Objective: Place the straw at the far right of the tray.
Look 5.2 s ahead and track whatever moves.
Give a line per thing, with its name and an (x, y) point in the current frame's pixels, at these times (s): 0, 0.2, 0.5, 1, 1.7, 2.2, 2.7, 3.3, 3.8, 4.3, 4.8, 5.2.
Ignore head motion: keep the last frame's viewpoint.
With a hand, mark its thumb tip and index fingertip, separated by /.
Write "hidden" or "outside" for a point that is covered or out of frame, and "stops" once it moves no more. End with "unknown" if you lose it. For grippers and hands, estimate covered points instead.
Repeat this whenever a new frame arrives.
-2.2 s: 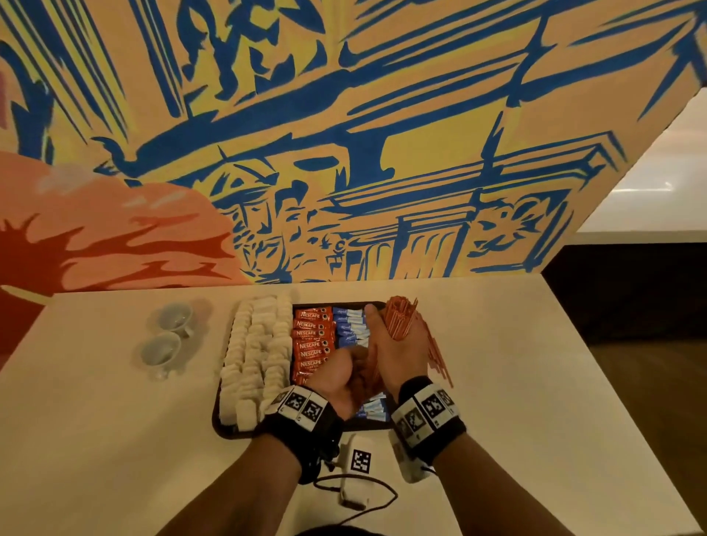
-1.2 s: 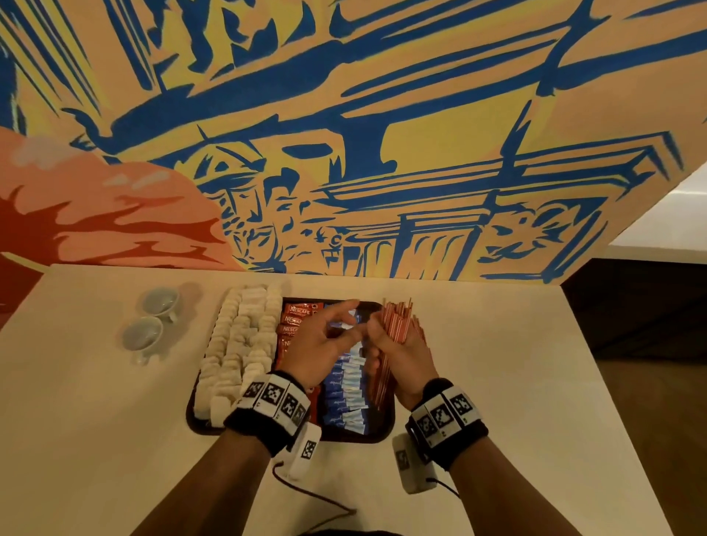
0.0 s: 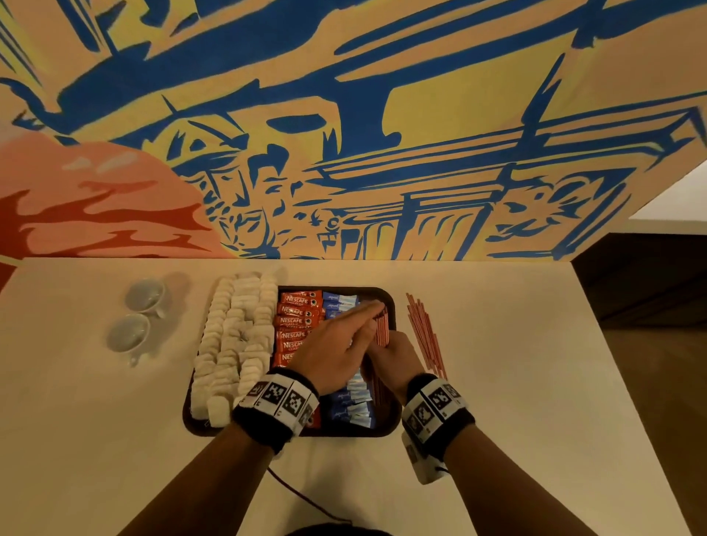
large bundle of red straws: (381, 337) (381, 340) (380, 332) (374, 328) (377, 326) (375, 322) (374, 329) stops
small bundle of red straws: (425, 335) (425, 335) (425, 335) (423, 331) (417, 333) (440, 340) (467, 358) (463, 367) (432, 349) (405, 322) (410, 305) (382, 324)
left hand: (373, 320)/(382, 295) (364, 317)/(371, 293) (386, 369)/(387, 345) (384, 339)/(385, 346) (386, 338)/(366, 332) (389, 337)/(365, 324) (435, 355)/(418, 355) (438, 359)/(425, 355) (439, 343)/(442, 353) (407, 288)/(401, 253) (370, 312)/(384, 313) (363, 355)/(382, 349)
right hand: (362, 336)/(363, 358) (363, 325)/(367, 350) (363, 317)/(361, 336) (406, 319)/(430, 323) (420, 335)/(424, 335) (437, 343)/(438, 341) (464, 357)/(458, 353) (463, 355)/(456, 362) (436, 333)/(415, 350) (404, 315)/(397, 330) (405, 304)/(396, 323) (374, 322)/(363, 326)

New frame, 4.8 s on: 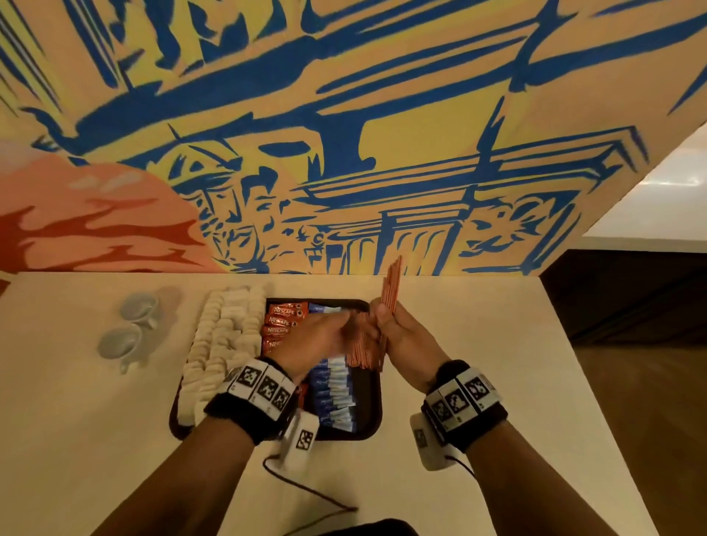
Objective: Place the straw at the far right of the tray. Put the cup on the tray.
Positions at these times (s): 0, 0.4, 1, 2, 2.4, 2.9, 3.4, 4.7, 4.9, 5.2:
small bundle of red straws: (387, 309) (359, 331) (337, 344) (363, 338) (362, 336) hidden hidden hidden hidden hidden
dark tray of sachets: (278, 367) (278, 367) (278, 367) (278, 367) (278, 367) (286, 372) (271, 358) (257, 328) stops
left hand: (347, 312)/(360, 314) (341, 351)/(359, 347) (318, 358)/(337, 353) (218, 404)/(218, 412) (194, 415)/(193, 419) (176, 421)/(170, 413) (161, 420)/(162, 411) (144, 391)/(136, 389) (126, 385)/(114, 386) (127, 370)/(124, 375)
right hand: (377, 302)/(369, 320) (350, 319)/(340, 323) (330, 335)/(319, 339) (363, 340)/(370, 344) (353, 336)/(371, 336) (374, 367)/(387, 359) (369, 398)/(363, 384) (306, 329)/(314, 319) (215, 327)/(217, 324) (152, 326)/(164, 321)

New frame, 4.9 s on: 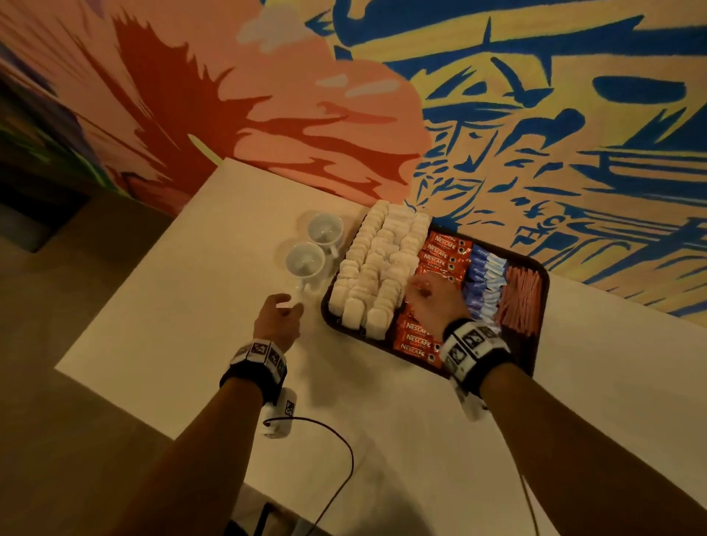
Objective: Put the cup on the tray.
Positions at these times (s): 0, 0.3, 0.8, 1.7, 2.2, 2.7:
white cup: (324, 230) (324, 230) (324, 223) (515, 273) (608, 319) (592, 298)
white cup: (305, 262) (305, 262) (301, 257) (443, 295) (588, 344) (589, 337)
left hand: (302, 304)/(290, 299) (304, 289)/(299, 292) (311, 283)/(307, 289) (422, 326)/(420, 328) (562, 371)/(560, 380) (565, 361)/(562, 373)
right hand: (407, 285)/(407, 282) (335, 255)/(343, 253) (327, 243)/(334, 253) (520, 308)/(516, 313) (612, 342)/(609, 351) (599, 321)/(597, 328)

